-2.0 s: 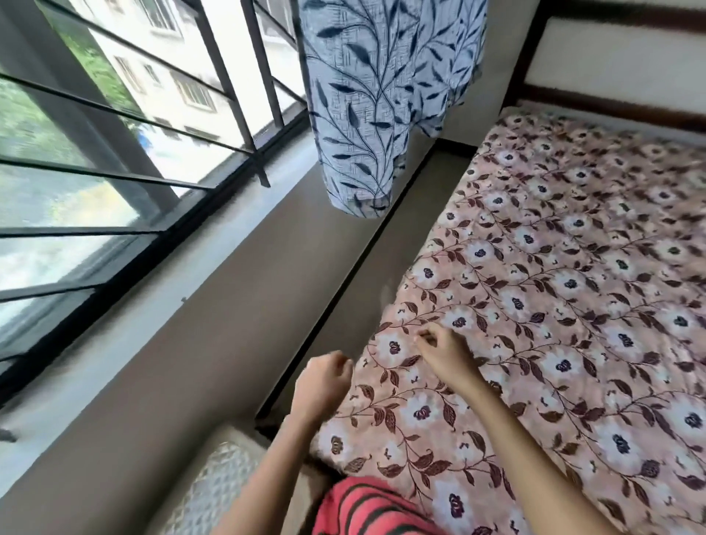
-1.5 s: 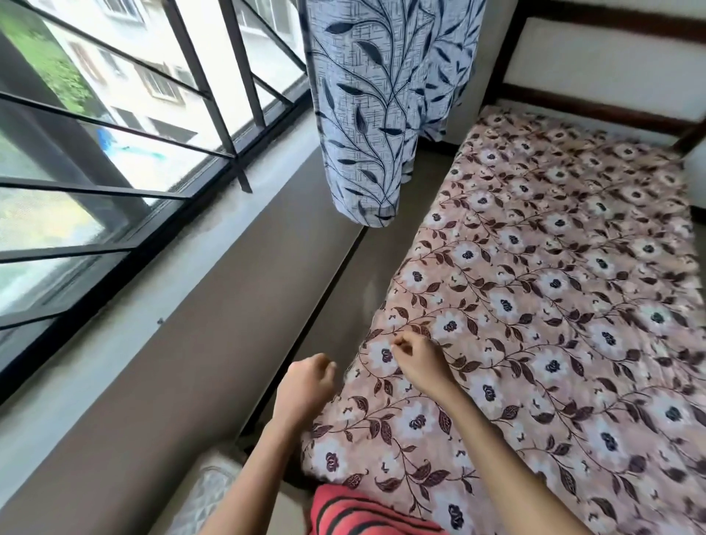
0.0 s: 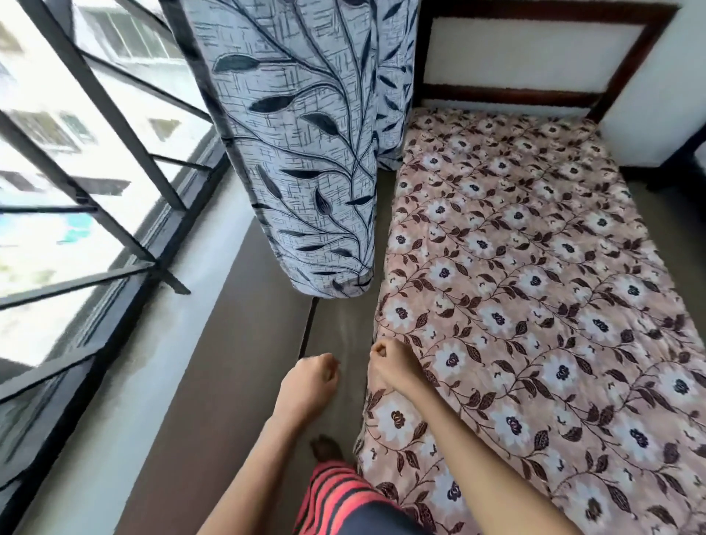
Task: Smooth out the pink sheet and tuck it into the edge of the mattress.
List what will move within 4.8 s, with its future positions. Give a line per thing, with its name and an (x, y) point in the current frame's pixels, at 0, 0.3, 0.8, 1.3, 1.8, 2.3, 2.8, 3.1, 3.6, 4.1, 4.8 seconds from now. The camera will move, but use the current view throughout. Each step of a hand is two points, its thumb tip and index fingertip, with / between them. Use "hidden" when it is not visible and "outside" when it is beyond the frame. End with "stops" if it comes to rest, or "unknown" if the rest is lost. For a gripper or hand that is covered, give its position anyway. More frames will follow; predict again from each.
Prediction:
pink floral bed sheet: (524, 292) (524, 292) (524, 292) (524, 292) (501, 384) (488, 402) (492, 394) (500, 385) (491, 336) (482, 306) (480, 265)
left hand: (335, 357)/(329, 366) (337, 321)/(334, 330) (313, 317)/(306, 323) (335, 384)/(331, 390) (360, 421)/(359, 426) (362, 410)/(360, 414) (375, 360)/(373, 363) (372, 348)/(369, 356) (381, 315)/(383, 314) (379, 314)/(381, 318) (380, 275)/(383, 275)
right hand: (373, 352)/(368, 356) (380, 338)/(378, 342) (370, 343)/(366, 346) (372, 416)/(372, 421) (365, 462)/(384, 434) (362, 444)/(373, 417) (375, 389)/(392, 375) (383, 364)/(397, 353) (381, 332)/(392, 314) (389, 312)/(401, 302) (392, 261)/(403, 254)

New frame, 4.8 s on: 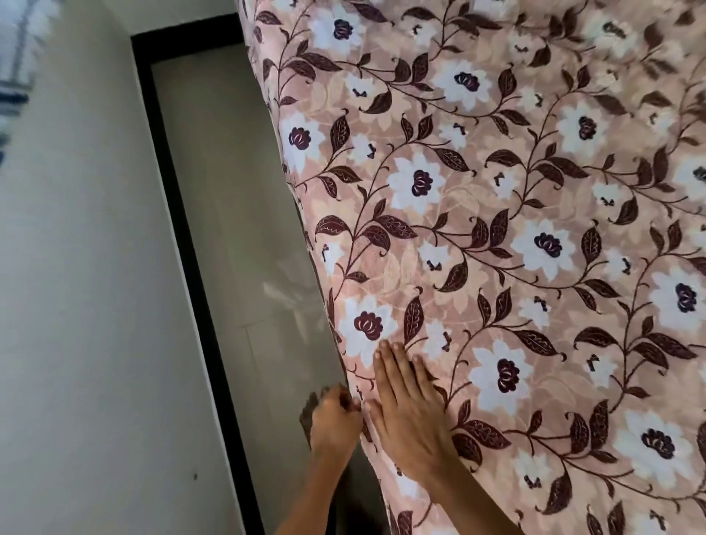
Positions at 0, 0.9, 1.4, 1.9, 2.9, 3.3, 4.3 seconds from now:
pink floral bed sheet: (507, 248) (457, 144) (427, 39) (406, 0) outside outside outside
left hand: (348, 410)/(353, 406) (291, 172)/(291, 188) (284, 161)/(287, 163) (259, 74)/(263, 80) outside outside outside
right hand: (370, 396)/(384, 350) (312, 179)/(326, 146) (291, 116)/(298, 90) (269, 74)/(269, 49) outside outside outside

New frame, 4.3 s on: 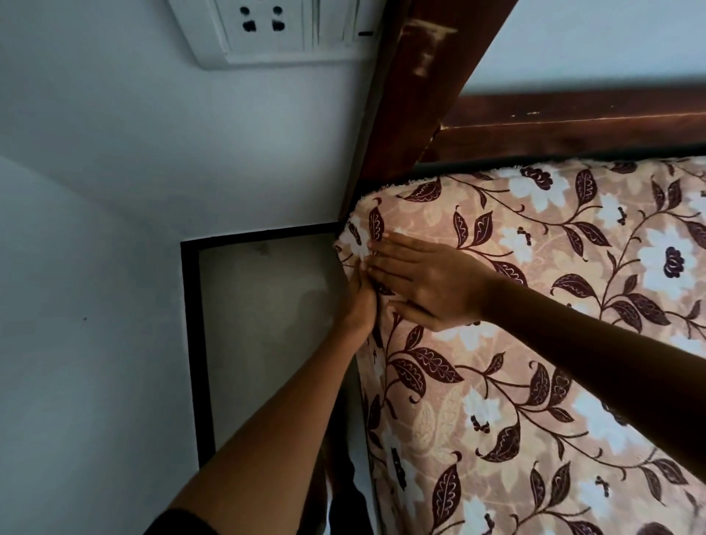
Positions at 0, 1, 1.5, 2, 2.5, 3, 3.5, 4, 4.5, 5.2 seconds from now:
pink floral bed sheet: (529, 364) (546, 317) (584, 382) (612, 465) outside outside outside outside outside outside
left hand: (364, 259)/(375, 258) (357, 224)/(373, 240) (346, 321)/(372, 343) (372, 420)/(397, 431) outside outside outside outside outside outside
right hand: (386, 296)/(377, 266) (390, 296)/(382, 269) (401, 410)/(388, 365) outside/(404, 509) outside outside outside outside outside outside

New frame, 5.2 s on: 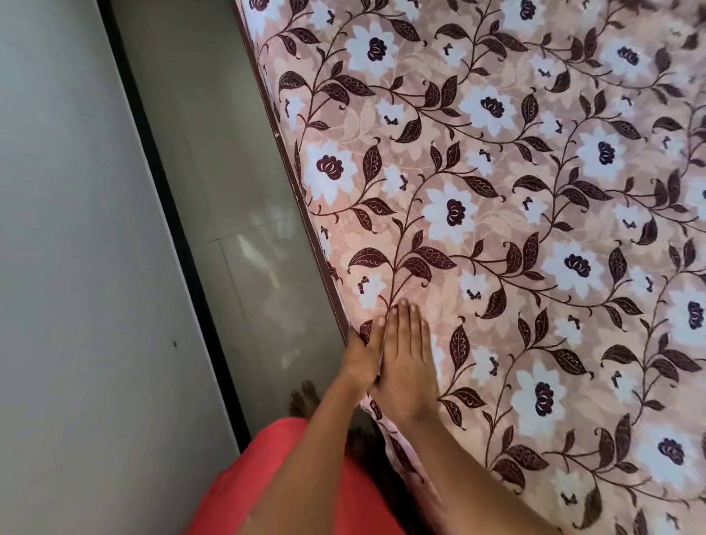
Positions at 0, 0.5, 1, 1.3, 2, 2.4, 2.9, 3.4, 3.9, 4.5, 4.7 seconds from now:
pink floral bed sheet: (513, 243) (572, 318) (569, 393) (572, 413) (624, 478) (666, 518) (688, 468) (553, 224) stops
left hand: (385, 309)/(365, 324) (414, 468)/(415, 469) (406, 494)/(407, 497) (417, 534)/outside outside outside outside outside unknown
right hand: (369, 371)/(398, 308) (428, 519)/(455, 464) outside/(476, 516) outside outside outside outside outside unknown

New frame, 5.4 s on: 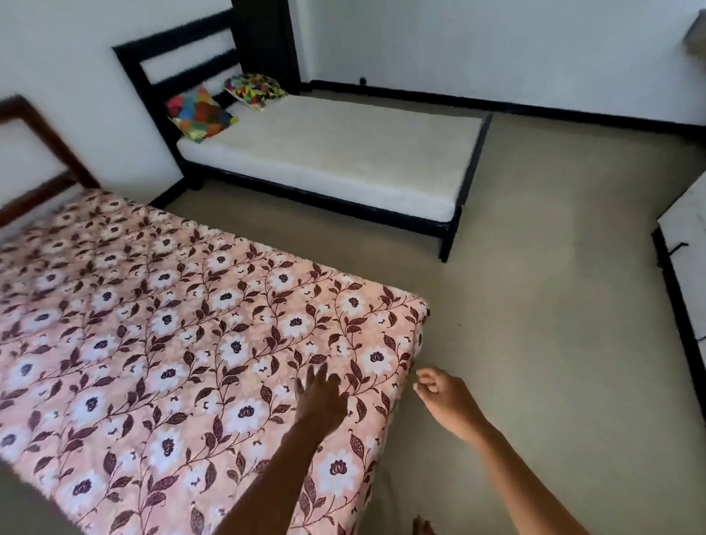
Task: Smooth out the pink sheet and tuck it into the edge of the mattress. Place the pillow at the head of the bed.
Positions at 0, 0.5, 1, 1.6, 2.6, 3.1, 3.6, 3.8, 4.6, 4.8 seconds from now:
white and brown striped pillow: outside outside outside outside outside outside outside (544, 527) (404, 175) (368, 163)
left hand: (343, 388)/(336, 375) (381, 313)/(374, 305) (312, 280)/(302, 281) (401, 477)/(379, 479) outside outside outside outside (396, 154)/(388, 147) (357, 135)/(351, 131)
right hand: (415, 385)/(414, 377) (448, 302)/(443, 296) (365, 242)/(358, 237) (382, 390)/(360, 381) outside outside outside (571, 474)/(545, 503) (424, 107)/(409, 120) (381, 102)/(371, 111)

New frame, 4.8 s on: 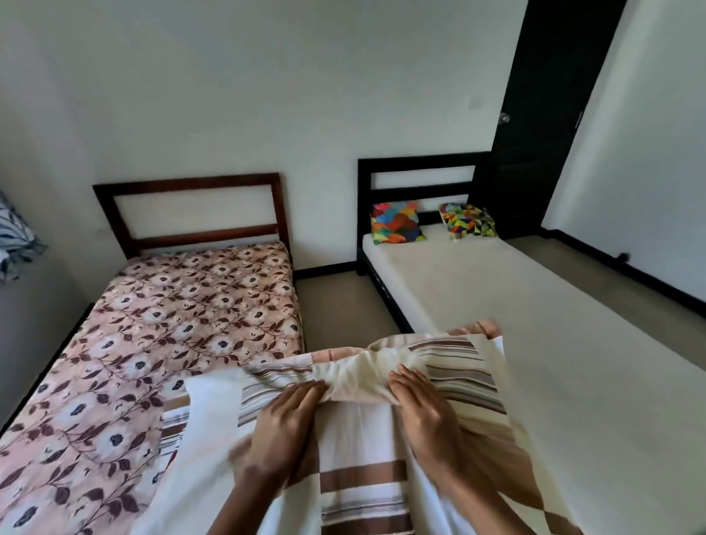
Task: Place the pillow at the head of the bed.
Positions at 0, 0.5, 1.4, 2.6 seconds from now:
white and brown striped pillow: (359, 441) (364, 273) (271, 196) (206, 225)
left hand: (309, 416)/(323, 395) (332, 278)/(333, 272) (251, 204)/(254, 196) (189, 237)/(192, 233)
right hand: (402, 387)/(391, 383) (374, 258)/(370, 263) (280, 204)/(276, 195) (211, 233)/(209, 236)

